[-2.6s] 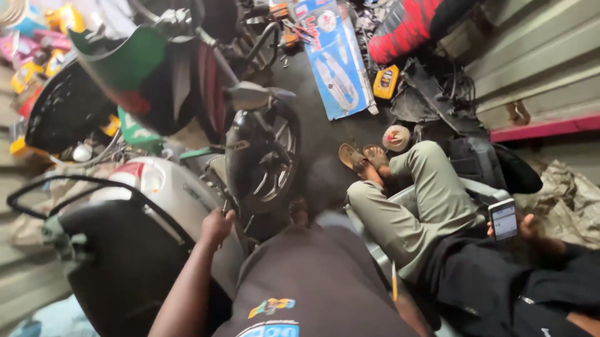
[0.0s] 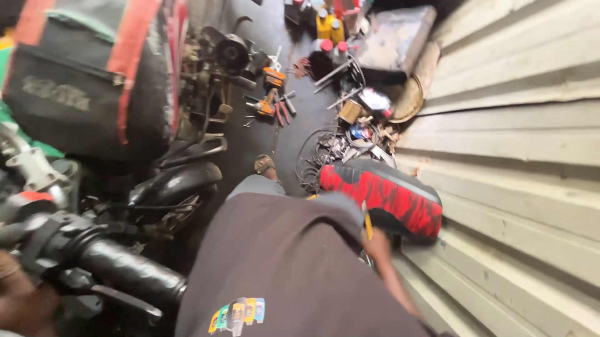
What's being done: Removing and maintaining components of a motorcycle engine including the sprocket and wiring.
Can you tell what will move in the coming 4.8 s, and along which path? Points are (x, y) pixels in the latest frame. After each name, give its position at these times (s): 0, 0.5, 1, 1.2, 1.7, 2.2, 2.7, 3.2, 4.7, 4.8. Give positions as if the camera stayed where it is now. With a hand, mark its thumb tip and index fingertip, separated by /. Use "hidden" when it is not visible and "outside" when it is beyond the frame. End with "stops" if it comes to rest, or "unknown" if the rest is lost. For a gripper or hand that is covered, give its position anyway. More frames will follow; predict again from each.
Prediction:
screwdriver with yellow shaft and green handle: (368, 227) (410, 137) (374, 113) (376, 110) (381, 129) (417, 126) (299, 156) (333, 201) (354, 194) (354, 194)
orange-handled needle-nose pliers: hidden hidden (238, 327) (256, 306) (266, 277) (280, 206) (276, 162) (314, 234) (285, 180) (292, 178)
metal sprocket stool with rod legs: (345, 82) (345, 82) (345, 82) (345, 82) (327, 110) (336, 98) (273, 95) (317, 179) (363, 201) (363, 201)
right hand: (361, 229)/(367, 233) (391, 148)/(403, 149) (360, 108)/(370, 115) (361, 105)/(369, 110) (360, 119)/(370, 118) (380, 118)/(389, 116) (303, 133)/(291, 125) (323, 176)/(327, 177) (305, 138)/(309, 136) (305, 140)/(309, 139)

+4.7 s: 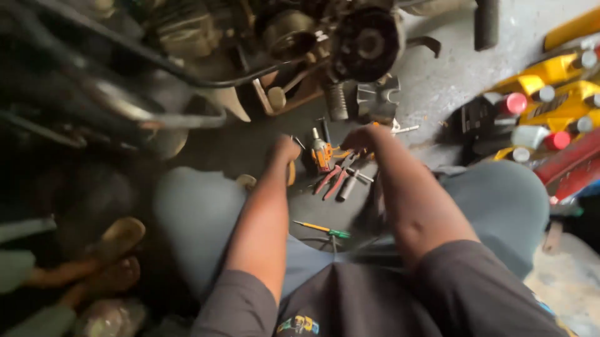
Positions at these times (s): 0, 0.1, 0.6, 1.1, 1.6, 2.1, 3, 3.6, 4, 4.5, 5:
screwdriver with yellow shaft and green handle: (323, 229) (323, 229) (323, 229) (323, 229) (323, 229) (323, 229) (335, 204) (349, 174) (427, 100) outside (340, 11)
orange-handled needle-nose pliers: (292, 165) (300, 169) (296, 189) (299, 186) (287, 191) (287, 191) hidden hidden hidden hidden hidden
left hand: (294, 153)/(292, 153) (295, 151)/(295, 156) (299, 164)/(293, 166) (301, 165)/(295, 169) (323, 114)/(309, 110) (272, 108)/(263, 94) (253, 121)/(235, 112) outside outside outside outside
right hand: (352, 151)/(352, 151) (346, 150)/(346, 152) (337, 154)/(342, 150) (336, 156)/(342, 135) (339, 156)/(339, 149) (341, 166)/(339, 164) (309, 220)/(304, 210) (336, 176)/(328, 168) (434, 140)/(424, 109) (445, 22)/outside (362, 47)/(366, 13)

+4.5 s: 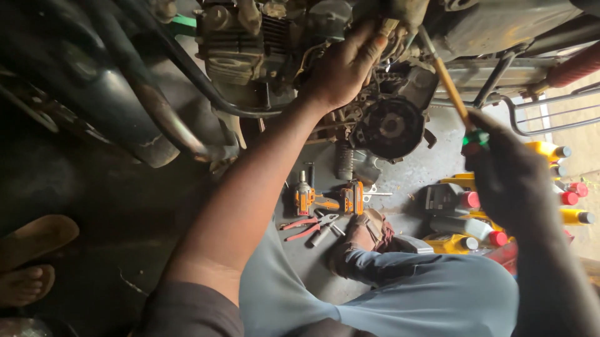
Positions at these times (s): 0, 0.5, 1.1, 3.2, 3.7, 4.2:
screwdriver with yellow shaft and green handle: (459, 108) (392, 116) (380, 115) hidden (293, 275) (293, 275)
left hand: (384, 39)/(393, 22) (390, 38)/(404, 27) (384, 38)/(385, 51) (354, 62)/(348, 75) (371, 20)/(382, 27) (375, 12)/(389, 23)
right hand: (468, 151)/(470, 119) (398, 147)/(402, 118) (378, 144)/(390, 115) (259, 244)/(262, 234) (273, 221)/(272, 217) (379, 161)/(352, 161)

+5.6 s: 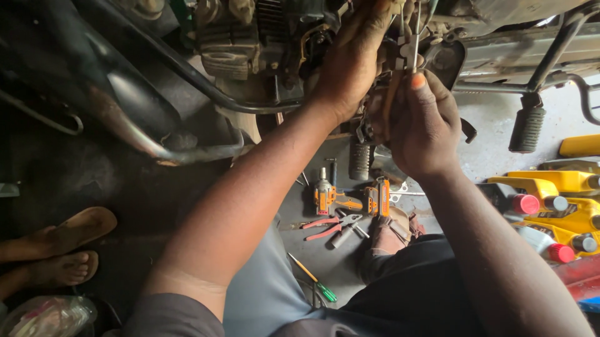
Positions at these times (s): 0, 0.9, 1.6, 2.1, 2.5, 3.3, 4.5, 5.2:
orange-handled needle-nose pliers: (403, 70) (411, 64) (423, 28) (411, 28) (402, 29) (396, 28) (396, 22) (407, 6)
left hand: (381, 5)/outside (383, 21)/outside (364, 23)/(378, 5) (366, 31)/outside (362, 33)/(361, 3) (368, 32)/(366, 1) (365, 32)/(358, 5) (366, 28)/outside
right hand: (423, 79)/(397, 84) (430, 67)/(404, 85) (436, 35)/(435, 16) (424, 37)/(420, 19) (420, 38)/(417, 24) (402, 29)/(390, 16) (401, 35)/(413, 27) (423, 22)/(426, 32)

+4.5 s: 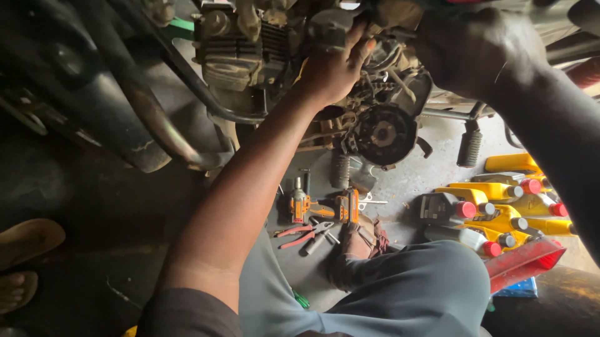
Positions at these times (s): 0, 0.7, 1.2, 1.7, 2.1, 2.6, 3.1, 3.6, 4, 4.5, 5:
orange-handled needle-nose pliers: (411, 36) (408, 24) (416, 22) (416, 38) (411, 44) (420, 72) (427, 69) (421, 65) (417, 64) (412, 65) (410, 64)
left hand: (370, 42)/(364, 17) (372, 39)/(370, 7) (382, 37)/(379, 11) (386, 36)/(383, 18) (385, 37)/(379, 19) (384, 15)/outside (403, 25)/(401, 4) (401, 23)/(406, 12) (399, 24)/(406, 19) (403, 16)/(408, 14) (400, 16)/(414, 28)
right hand: (415, 48)/(424, 43) (421, 40)/(421, 48) (431, 30)/(435, 49) (423, 36)/(423, 70) (413, 42)/(412, 77) (424, 85)/(409, 95) (440, 74)/(408, 81) (432, 69)/(410, 96) (425, 69)/(402, 95) (419, 72)/(396, 95) (416, 69)/(394, 93)

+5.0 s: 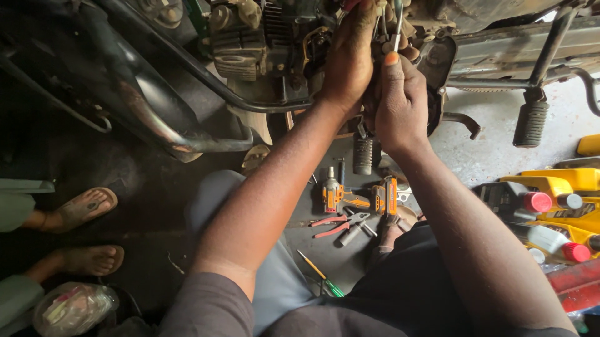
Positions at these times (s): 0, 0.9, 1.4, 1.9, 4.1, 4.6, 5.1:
orange-handled needle-nose pliers: (388, 50) (390, 37) (400, 73) (415, 32) hidden hidden (407, 2)
left hand: (367, 2)/(391, 11) (368, 4)/(390, 14) (374, 5)/outside (377, 2)/outside (354, 1)/(350, 5) (352, 3)/outside (360, 5)/outside
right hand: (394, 55)/(377, 82) (391, 42)/(371, 69) (405, 82)/(399, 78) (383, 37)/(392, 21) unknown

